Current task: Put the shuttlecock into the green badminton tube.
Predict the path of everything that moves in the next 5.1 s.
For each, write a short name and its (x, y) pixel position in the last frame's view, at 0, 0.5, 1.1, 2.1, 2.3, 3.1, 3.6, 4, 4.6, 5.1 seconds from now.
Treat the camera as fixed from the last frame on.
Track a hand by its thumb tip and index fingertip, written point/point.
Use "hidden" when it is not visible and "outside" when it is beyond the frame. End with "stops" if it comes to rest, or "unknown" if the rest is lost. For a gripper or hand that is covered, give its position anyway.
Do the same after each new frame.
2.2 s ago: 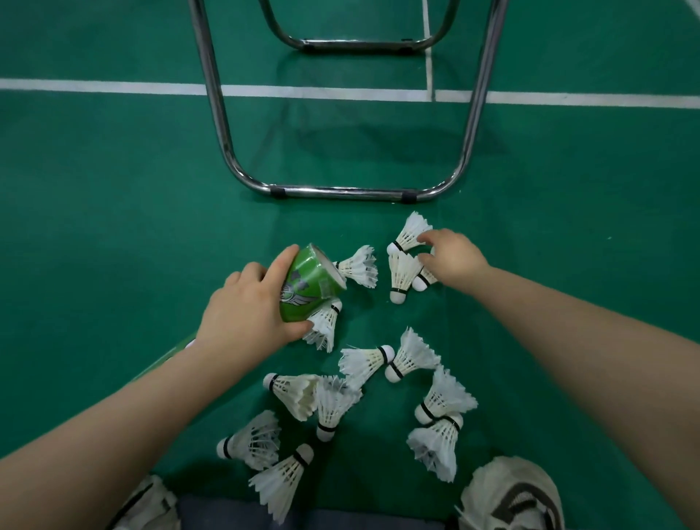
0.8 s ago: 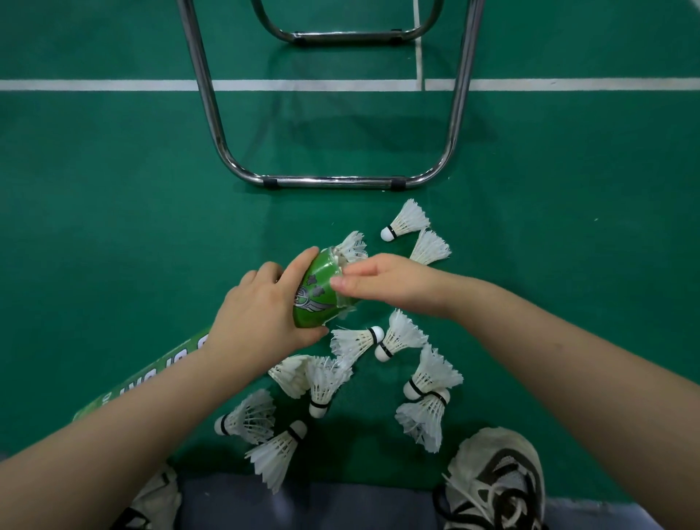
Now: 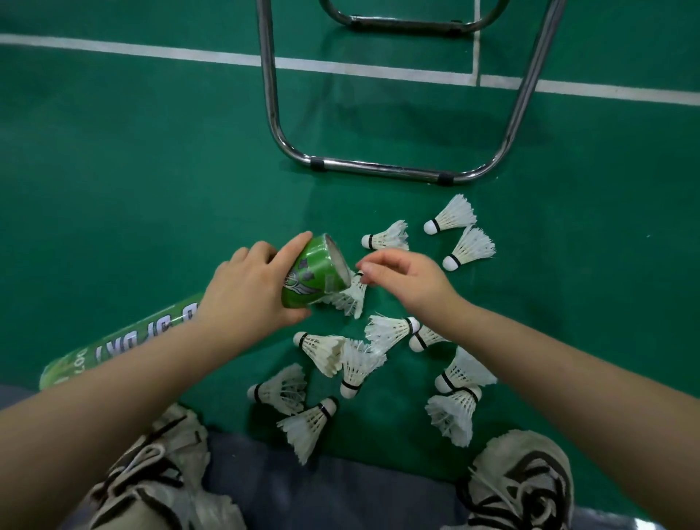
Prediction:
green badminton tube: (195, 317) (165, 339) (164, 360) (166, 342) (166, 353) (116, 397) (117, 403) (111, 412) (115, 407) (118, 401)
white shuttlecock: (320, 351) (320, 351) (319, 334) (311, 273) hidden hidden hidden hidden hidden hidden
white shuttlecock: (307, 428) (307, 428) (307, 428) (307, 428) (307, 428) (307, 428) (307, 428) (307, 428) (302, 430) (315, 374)
left hand: (312, 306)/(304, 223) (285, 318)/(271, 236) (280, 336)/(269, 261) (293, 317)/(277, 233) (291, 325)/(275, 244) (243, 357)/(225, 279) (246, 370)/(233, 293) (234, 381)/(224, 302) (239, 379)/(229, 302) (240, 370)/(225, 292)
right hand: (361, 267)/(354, 270) (313, 316)/(313, 310) (319, 321)/(308, 321) (293, 283)/(292, 272) (284, 317)/(266, 301) (272, 337)/(277, 315) (271, 371)/(278, 355) (272, 435)/(265, 418) (307, 421)/(283, 426) (310, 383)/(316, 381)

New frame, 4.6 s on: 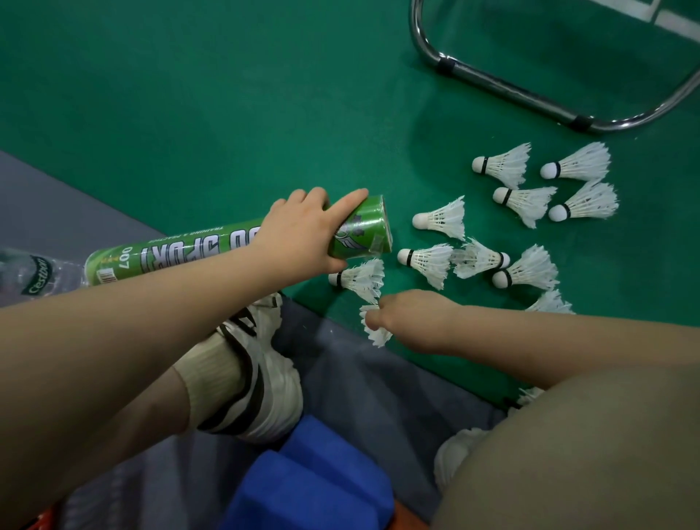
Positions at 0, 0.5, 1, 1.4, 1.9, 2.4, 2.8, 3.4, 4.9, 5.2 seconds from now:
green badminton tube: (241, 245) (246, 240) (291, 224) (343, 224) (409, 213) (444, 212) (403, 198) (394, 186) (418, 203) (446, 209)
white shuttlecock: (376, 325) (406, 278) (483, 187) (493, 204) (568, 213) hidden hidden hidden hidden hidden
white shuttlecock: (526, 270) (526, 270) (526, 270) (526, 270) (526, 270) (526, 270) (526, 270) (538, 261) (628, 278) (628, 278)
left hand: (350, 256)/(362, 178) (355, 249)/(363, 167) (396, 240)/(409, 151) (450, 253)/(477, 165) (525, 258)/(562, 159) (555, 256)/(606, 164) (492, 234)/(516, 151) (482, 214)/(501, 128) (506, 244)/(537, 159) (535, 254)/(571, 170)
right hand: (397, 315)/(368, 314) (414, 281)/(416, 282) (516, 183)/(521, 203) (519, 206)/(516, 224) (592, 204)/(550, 218) (607, 201)/(569, 219) (553, 259)/(548, 260) (534, 238)/(527, 239) (528, 283)/(557, 228) (542, 300)/(567, 244)

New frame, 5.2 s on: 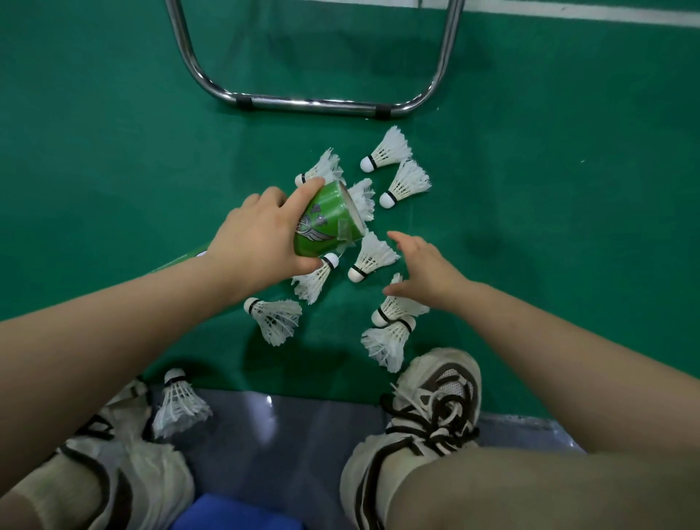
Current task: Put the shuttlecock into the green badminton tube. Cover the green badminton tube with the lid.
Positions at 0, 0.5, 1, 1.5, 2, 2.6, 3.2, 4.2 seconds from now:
green badminton tube: (208, 254) (221, 252) (316, 213) (286, 187) (262, 128) (93, 29) outside outside
white shuttlecock: (398, 307) (387, 310) (374, 312) (348, 275) (388, 325) hidden hidden hidden
white shuttlecock: (388, 342) (388, 342) (341, 306) (313, 283) (317, 304) hidden hidden hidden
left hand: (324, 259)/(319, 174) (334, 261)/(329, 176) (325, 252)/(314, 163) (294, 231)/(277, 135) (278, 171)/(252, 63) outside outside outside
right hand: (381, 290)/(387, 228) (360, 337)/(378, 308) (387, 283)/(396, 293) (373, 255)/(382, 269) (339, 215)/(337, 221) outside outside outside

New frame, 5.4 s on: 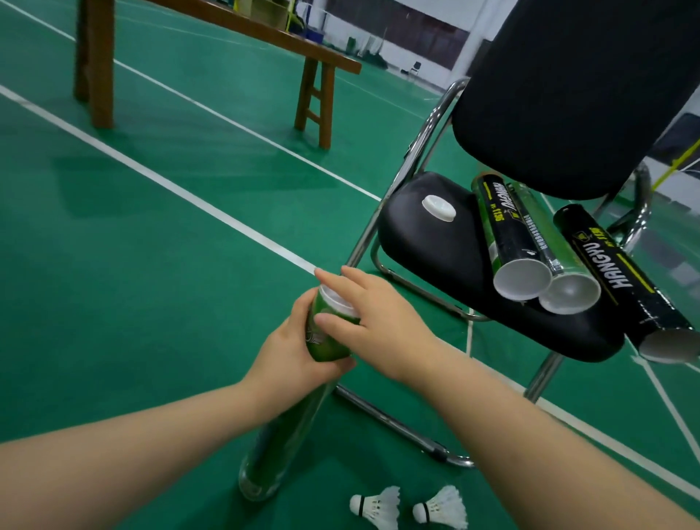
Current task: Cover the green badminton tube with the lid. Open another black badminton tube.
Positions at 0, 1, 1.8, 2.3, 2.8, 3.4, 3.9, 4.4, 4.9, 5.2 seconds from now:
green badminton tube: (290, 421) (280, 446) (588, 175) outside (606, 266) (629, 264) (616, 283) (616, 283) (616, 283) hidden
black badminton tube: (621, 279) (621, 279) (621, 279) (621, 279) (621, 279) (602, 274) outside (298, 372) (275, 439) (259, 459)
white tube lid: (339, 302) (322, 345) outside outside (605, 323) (644, 341) (637, 335) (630, 329) (630, 329) hidden
left hand: (352, 357)/(329, 284) (325, 418)/(315, 328) (609, 243)/outside (610, 273)/(660, 208) (581, 306)/(594, 269) (632, 360)/(670, 307) outside outside/(534, 426) outside/(426, 443) (370, 519)/(397, 438)
right hand: (314, 312)/(310, 261) (289, 399)/(295, 308) (677, 216)/outside (676, 322)/outside (578, 350)/(602, 303) (632, 339)/(642, 312) outside outside/(539, 457) (391, 516)/(397, 463) (383, 492)/(386, 459)

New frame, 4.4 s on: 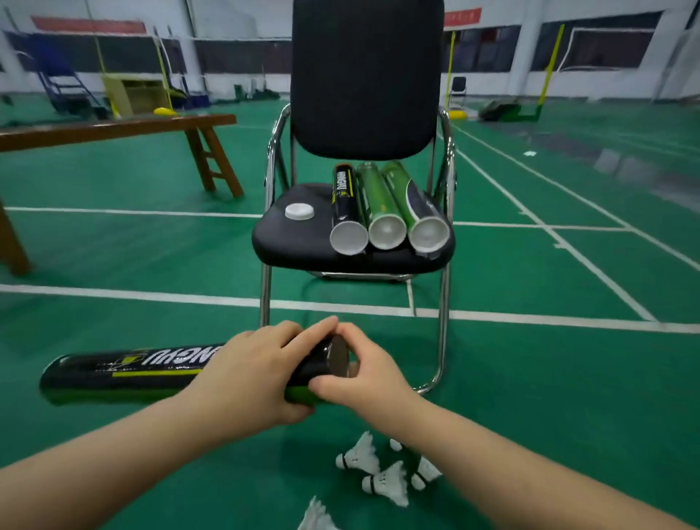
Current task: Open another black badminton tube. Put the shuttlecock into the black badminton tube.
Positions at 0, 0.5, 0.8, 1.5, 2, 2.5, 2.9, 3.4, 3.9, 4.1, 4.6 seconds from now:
black badminton tube: (191, 369) (235, 431) (240, 454) (239, 460) (269, 468) (283, 465) (279, 464) (284, 459) (290, 463) (269, 468) (250, 478)
white shuttlecock: (359, 456) (359, 456) (359, 456) (358, 412) hidden hidden hidden hidden hidden hidden hidden
white shuttlecock: (397, 444) (397, 444) (397, 444) (397, 444) (397, 444) (404, 429) (393, 417) (374, 429) hidden hidden hidden
white shuttlecock: (387, 483) (387, 483) (387, 483) (387, 483) (387, 483) (387, 483) (387, 483) (387, 483) (387, 483) (387, 483) (376, 444)
left hand: (310, 424)/(331, 324) (322, 454)/(334, 380) (327, 455)/(329, 390) (327, 452)/(321, 394) (365, 469)/(362, 407) (374, 463)/(368, 404) (369, 460)/(361, 404) (372, 455)/(362, 398) (386, 468)/(384, 406) (365, 468)/(360, 408) (343, 480)/(340, 419)
right hand: (314, 386)/(310, 338) (315, 436)/(316, 403) (323, 430)/(329, 410) (366, 407)/(358, 404) (340, 456)/(335, 448) (408, 429)/(402, 426) (410, 403)/(398, 405) (377, 414)/(367, 418) (388, 422)/(383, 437) (410, 469)/(403, 468) (390, 434)/(380, 434)

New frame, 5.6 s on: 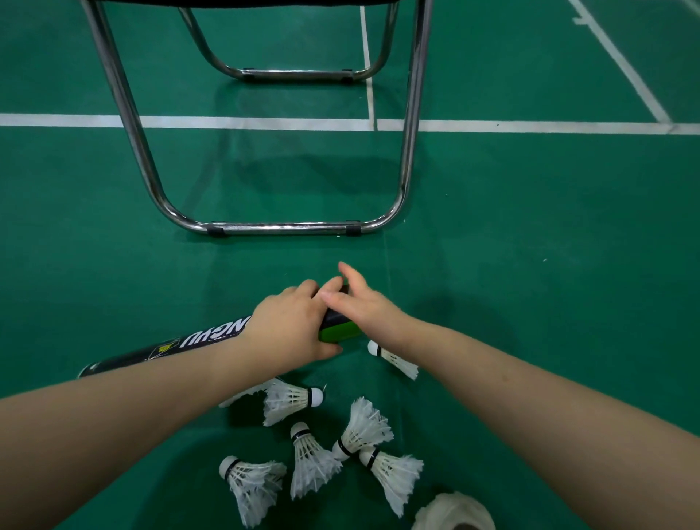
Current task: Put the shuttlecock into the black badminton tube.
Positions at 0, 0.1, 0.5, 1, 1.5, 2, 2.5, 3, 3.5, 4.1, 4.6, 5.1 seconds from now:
black badminton tube: (219, 335) (226, 336) (238, 350) (221, 357) (180, 355) (31, 367) (16, 419) (108, 381) (177, 362) (179, 407) (202, 392) (207, 399)
white shuttlecock: (394, 358) (394, 358) (402, 353) (397, 317) hidden hidden hidden hidden hidden hidden hidden hidden
white shuttlecock: (246, 391) (246, 391) (246, 391) (246, 391) (246, 391) (246, 391) (246, 352) (256, 318) hidden hidden hidden hidden
white shuttlecock: (292, 400) (292, 400) (292, 400) (292, 400) (292, 400) (292, 400) (292, 400) (292, 400) (292, 400) (373, 370) (334, 339) hidden
left hand: (346, 335)/(343, 265) (353, 335)/(349, 264) (365, 353)/(363, 284) (349, 350)/(343, 280) (317, 347)/(311, 269) (200, 343)/(192, 269) (180, 375)/(163, 309) (248, 354)/(232, 282) (320, 349)/(313, 270) (314, 385)/(304, 315) (328, 372)/(315, 305) (349, 387)/(345, 310)
right hand: (319, 291)/(337, 260) (360, 272)/(372, 252) (413, 339)/(429, 324) (411, 302)/(407, 278) (291, 331)/(280, 329) (248, 338)/(247, 343) (242, 347)/(247, 357) (243, 313)/(233, 320) (291, 349)/(281, 340) (376, 358)/(386, 369) (328, 337)/(332, 353) (324, 390)/(308, 381)

